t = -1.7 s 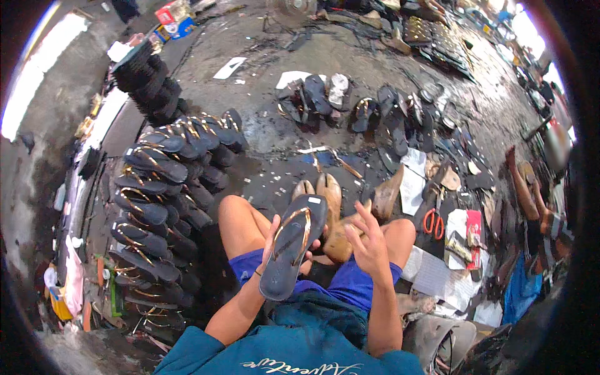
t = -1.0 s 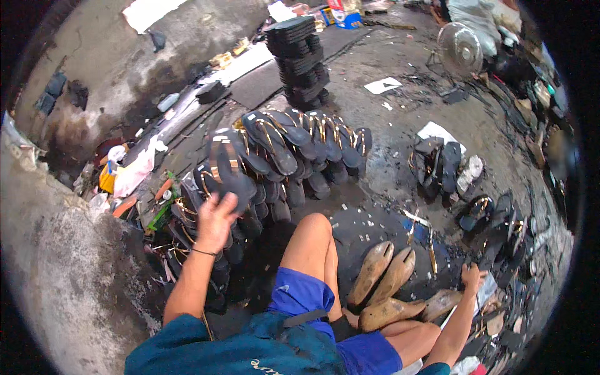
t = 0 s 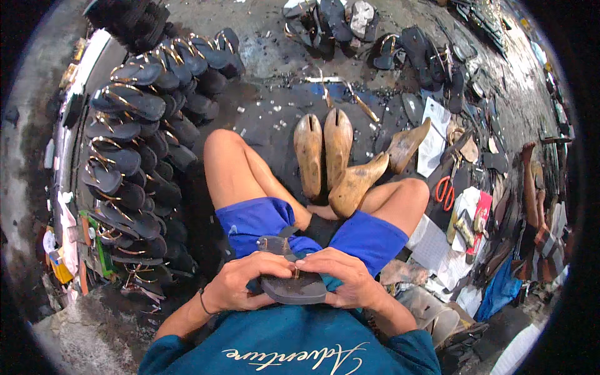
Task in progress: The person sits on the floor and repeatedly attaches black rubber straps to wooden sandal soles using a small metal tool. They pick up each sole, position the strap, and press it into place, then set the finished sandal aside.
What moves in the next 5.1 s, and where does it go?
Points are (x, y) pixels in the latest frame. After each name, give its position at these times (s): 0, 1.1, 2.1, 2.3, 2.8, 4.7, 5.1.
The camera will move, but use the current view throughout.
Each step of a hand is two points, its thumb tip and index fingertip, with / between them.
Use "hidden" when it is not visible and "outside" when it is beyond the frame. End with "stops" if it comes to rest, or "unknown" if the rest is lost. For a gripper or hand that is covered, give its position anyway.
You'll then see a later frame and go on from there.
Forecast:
wooden shoe last: (356, 185) (339, 233) (281, 170) (282, 186) (276, 266) (363, 286) (377, 289)
black sandal with gold straps: (292, 277) (260, 209) (266, 178) (270, 198) (311, 257) (357, 270) (370, 264)
left hand: (281, 293)/(291, 270) (260, 199)/(279, 192) (285, 196)/(273, 168) (281, 191)/(276, 170) (222, 328)/(272, 243) (320, 290)/(313, 271) (254, 241)/(256, 230)
right hand: (309, 295)/(301, 264) (359, 263)/(334, 238) (274, 230)/(308, 191) (279, 254)/(309, 206) (305, 277)/(284, 279) (385, 305)/(362, 253) (401, 306)/(367, 247)

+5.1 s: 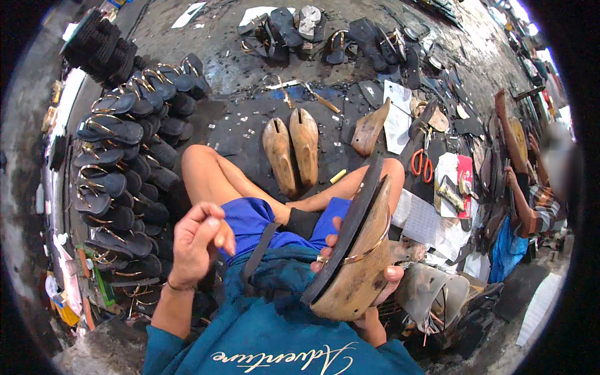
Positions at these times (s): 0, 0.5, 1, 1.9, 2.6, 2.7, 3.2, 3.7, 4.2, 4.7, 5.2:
wooden shoe last: (361, 258) (345, 262) (331, 264) (279, 249) (281, 180) (288, 178) (327, 175) stops
black sandal with gold straps: (345, 232) (328, 235) (312, 240) (294, 210) (248, 181) (262, 174) (280, 205) (224, 159) (103, 231) stops
left hand: (229, 229)/(229, 219) (312, 254)/(301, 264) (277, 280)/(273, 298) (277, 256)/(273, 225) (227, 167)/(267, 148) (231, 146)/(271, 138) (255, 169)/(301, 170) (238, 209)/(231, 188) (113, 225)/(99, 231) (290, 119)/(281, 97) (360, 71)/(351, 73)
right hand: (389, 269)/(342, 221) (371, 284)/(339, 242) (366, 299)/(326, 256) (285, 250)/(287, 219) (294, 222)/(309, 185) (293, 219)/(308, 186) (312, 171)/(316, 145) (286, 139)/(298, 108) (286, 163)/(289, 146) (370, 106)/(380, 100) (428, 77)/(424, 79)

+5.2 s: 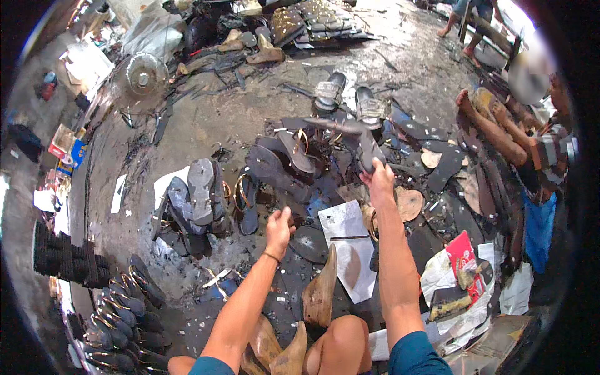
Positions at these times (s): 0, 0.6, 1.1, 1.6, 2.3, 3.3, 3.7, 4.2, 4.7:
wooden shoe last: (291, 354) (291, 354) (291, 354) (291, 354) (291, 354) outside outside outside outside
black sandal with gold straps: (369, 152) (294, 226) outside outside outside outside outside outside outside
black sandal with gold straps: (279, 171) (261, 243) (253, 304) stops
black sandal with gold straps: hidden (277, 192) (271, 287) stops
left hand: (290, 209)/(286, 210) (265, 268)/(259, 256) (222, 371)/(206, 348) outside outside outside outside outside outside
right hand: (374, 157)/(371, 160) (325, 263)/(326, 249) outside outside outside outside outside outside outside

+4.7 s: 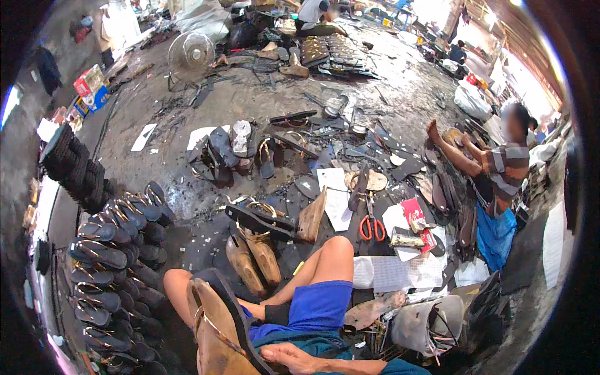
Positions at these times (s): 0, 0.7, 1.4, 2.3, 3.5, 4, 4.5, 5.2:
wooden shoe last: (217, 336) (258, 301) (310, 339) (296, 307) (270, 281) stops
black sandal with gold straps: (234, 319) (240, 289) (287, 326) (217, 292) (107, 337) stops
black sandal with gold straps: (258, 223) (258, 223) (258, 223) (258, 223) (245, 233) (243, 309) (251, 359) (253, 362)
black sandal with gold straps: (272, 217) (272, 217) (272, 217) (272, 217) (255, 231) (256, 279) (247, 251) (305, 164)
left hand: (220, 341)/(228, 311) (270, 336)/(219, 293) (267, 361)/outside (190, 275)/(218, 265) (186, 298)/(170, 284) (239, 324)/(231, 301) (256, 370)/(251, 350) outside/(248, 363)
right hand: (259, 351)/(253, 361) (277, 349)/(251, 312) (340, 346)/(304, 329) (302, 313)/(307, 293) (267, 246)/(268, 241) (265, 302)/(249, 278) (262, 261)/(249, 242) (278, 369)/(257, 348)

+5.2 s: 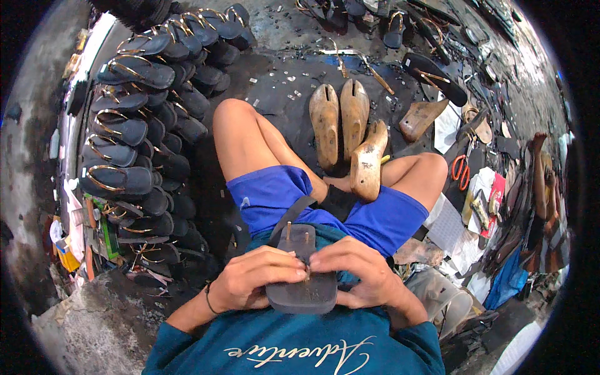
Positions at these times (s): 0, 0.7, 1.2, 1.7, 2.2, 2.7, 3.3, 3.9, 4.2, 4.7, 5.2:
wooden shoe last: (368, 163) (368, 163) (368, 163) (375, 155) (334, 222) (269, 178) (295, 146) (293, 179) (275, 194) (252, 181) (242, 178)
black sandal with gold straps: (300, 272) (328, 253) (306, 274) (281, 184) (272, 159) (261, 177) (290, 147) (307, 163) (316, 182) (300, 178) (288, 171)
left hand: (294, 290)/(296, 273) (312, 260)/(319, 236) (299, 292)/(306, 277) (280, 183)/(279, 165) (268, 144)/(287, 141) (242, 172)/(277, 160) (284, 150)/(294, 129) (272, 164)/(280, 147) (285, 161)/(284, 142) (301, 157)/(291, 133) (307, 162)/(291, 131)
right hand: (322, 289)/(321, 258) (340, 252)/(358, 230) (333, 289)/(322, 268) (351, 177)/(376, 158) (366, 243)/(340, 223) (276, 211)/(294, 180) (288, 212)/(323, 165) (277, 245)/(315, 186) (303, 225)/(293, 213) (307, 251)/(290, 250) (297, 237)/(273, 224)

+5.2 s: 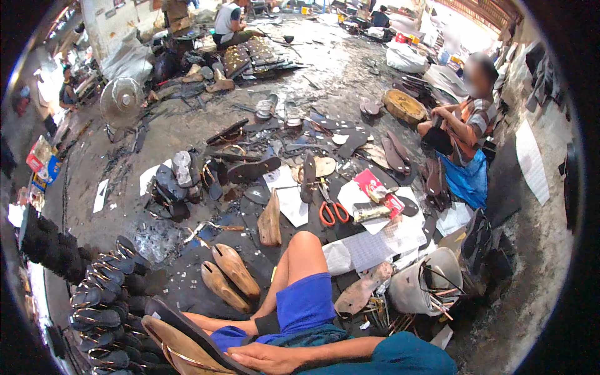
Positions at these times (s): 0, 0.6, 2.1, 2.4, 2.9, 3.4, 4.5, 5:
wooden shoe last: (180, 351) (188, 357) (318, 338) (313, 332) (267, 324) (256, 319) (258, 272) (258, 272)
black sandal with gold straps: (192, 336) (199, 343) (271, 337) (269, 324) (246, 322) (221, 333) (121, 332) hidden
left hand: (207, 323)/(198, 311) (211, 327)/(196, 315) (270, 374)/outside (267, 363)/(275, 352) (252, 351)/(234, 333) (221, 354)/(221, 332) (135, 343)/(116, 343) (99, 323)/(81, 305)
right hand: (232, 361)/(223, 364) (247, 372)/outside (332, 342)/(288, 333) (321, 362)/(277, 337) (256, 350)/(250, 317) (252, 350)/(246, 307) (231, 237)/(228, 221) (273, 172)/(277, 154)

